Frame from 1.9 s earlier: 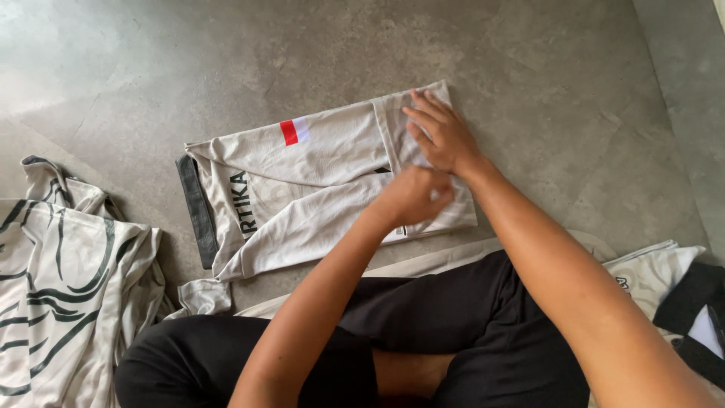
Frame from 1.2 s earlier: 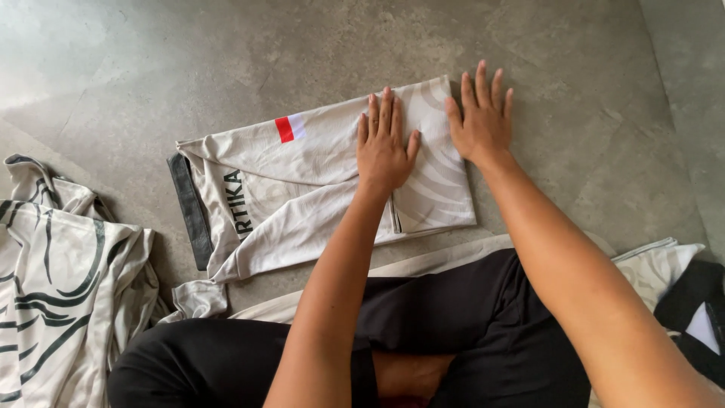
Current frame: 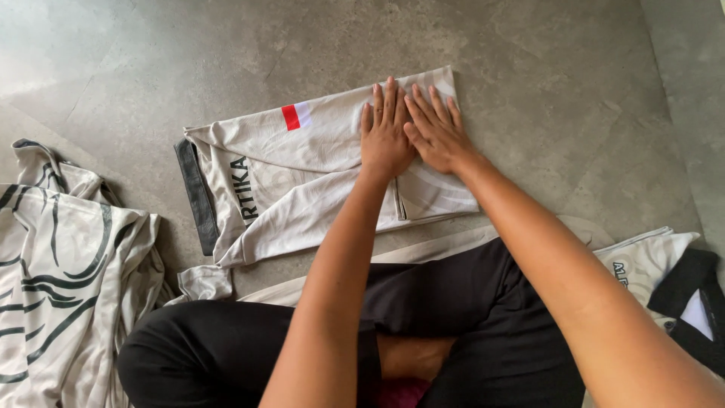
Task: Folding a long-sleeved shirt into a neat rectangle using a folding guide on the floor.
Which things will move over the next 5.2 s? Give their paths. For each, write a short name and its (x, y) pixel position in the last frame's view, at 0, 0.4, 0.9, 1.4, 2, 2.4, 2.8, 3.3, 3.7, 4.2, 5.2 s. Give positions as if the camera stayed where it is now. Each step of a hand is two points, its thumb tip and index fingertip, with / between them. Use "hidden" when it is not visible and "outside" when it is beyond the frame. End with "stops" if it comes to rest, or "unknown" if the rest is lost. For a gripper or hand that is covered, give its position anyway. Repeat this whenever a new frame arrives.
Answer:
light grey long-sleeved shirt with black collar and red flag patch: (331, 168) (331, 168) (331, 168) (331, 168) (331, 168) (331, 168) (331, 168) (331, 168) (336, 167) (361, 155) (322, 161)
left hand: (414, 126)/(401, 91) (447, 203)/(439, 160) (472, 245)/(477, 199) (453, 243)/(455, 223) (413, 176)/(396, 148) (407, 176)/(400, 143) (408, 178)/(400, 143) (408, 176)/(400, 143) (408, 177)/(400, 145) (316, 163)/(306, 150) (219, 200)/(222, 192)
right hand: (405, 128)/(409, 98) (411, 123)/(411, 99) (403, 127)/(411, 101) (398, 139)/(405, 103) (410, 128)/(403, 105) (452, 121)/(468, 90) (446, 134)/(464, 100) (448, 148)/(442, 110) (450, 150)/(447, 109) (479, 141)/(477, 94) (343, 158)/(326, 116)

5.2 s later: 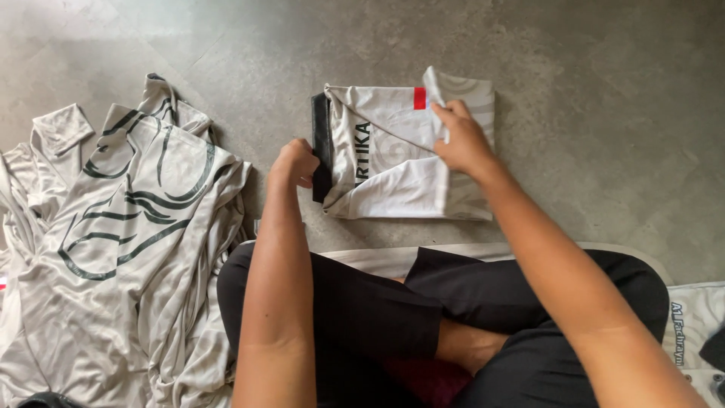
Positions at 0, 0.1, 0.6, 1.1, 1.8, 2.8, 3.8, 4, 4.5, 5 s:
light grey long-sleeved shirt with black collar and red flag patch: (406, 150) (400, 151) (389, 151) (385, 157) (414, 163) stops
left hand: (309, 164)/(308, 160) (308, 167)/(309, 162) (325, 167)/(319, 161) (359, 161)/(354, 148) (388, 186)/(387, 166) (372, 139)/(366, 120) (356, 127)/(351, 109) (403, 143)/(396, 111) (408, 149)/(392, 116) (409, 148)/(395, 114)
right hand: (439, 145)/(433, 106) (421, 149)/(414, 112) (345, 148)/(336, 116) (415, 112)/(413, 84) (470, 175)/(489, 169) (451, 121)/(457, 110) (461, 114)/(464, 93) (423, 130)/(422, 104) (443, 121)/(450, 102) (412, 152)/(414, 123)

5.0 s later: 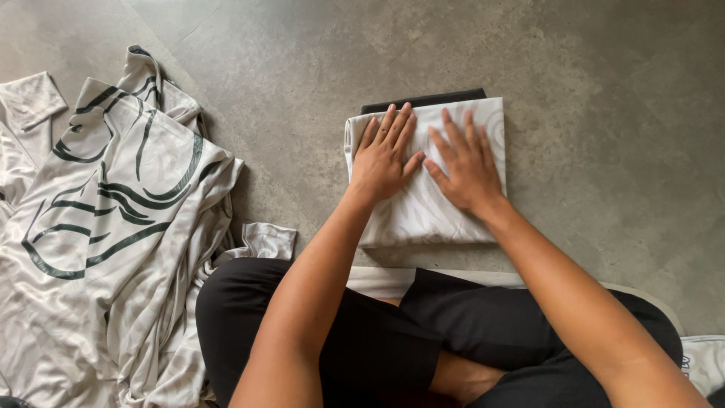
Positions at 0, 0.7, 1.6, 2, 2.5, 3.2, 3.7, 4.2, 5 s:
left hand: (422, 156)/(412, 116) (424, 156)/(413, 115) (424, 154)/(415, 114) (377, 121)/(346, 93) (440, 173)/(427, 132) (430, 232)/(413, 164) (429, 230)/(411, 164) (416, 221)/(410, 164) (410, 234)/(404, 169)
right hand: (426, 162)/(431, 129) (435, 151)/(447, 118) (424, 165)/(430, 128) unknown

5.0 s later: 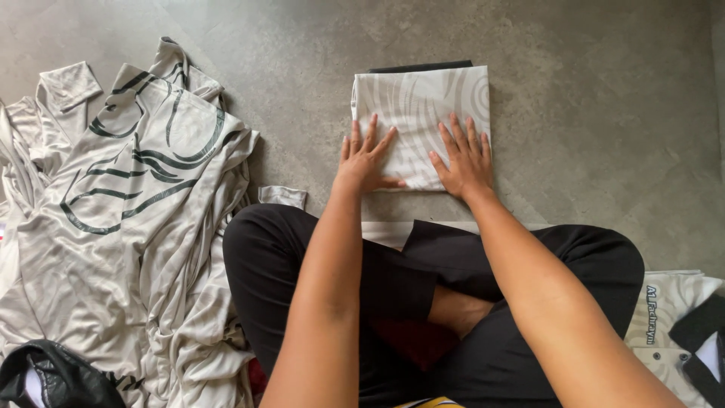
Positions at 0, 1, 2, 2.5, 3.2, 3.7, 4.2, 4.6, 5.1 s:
light grey long-sleeved shirt with black collar and red flag patch: (421, 127) (420, 128) (420, 131) (422, 135) (421, 138) (422, 138) (419, 145) (421, 147) (416, 141)
left hand: (403, 186)/(394, 128) (363, 176)/(352, 171) (362, 154)/(351, 161) (363, 155)/(357, 158) (359, 139)/(353, 146) (365, 126)/(354, 132) (367, 113)/(350, 119) (366, 124)/(351, 116) (452, 111)/(439, 116)
right hand: (432, 155)/(441, 127) (429, 155)/(440, 127) (474, 142)/(485, 144) (475, 147)/(483, 146) (476, 139)/(491, 136) (473, 128)/(485, 127) (473, 116)/(486, 116) (468, 119)/(477, 122) (444, 123)/(453, 109)

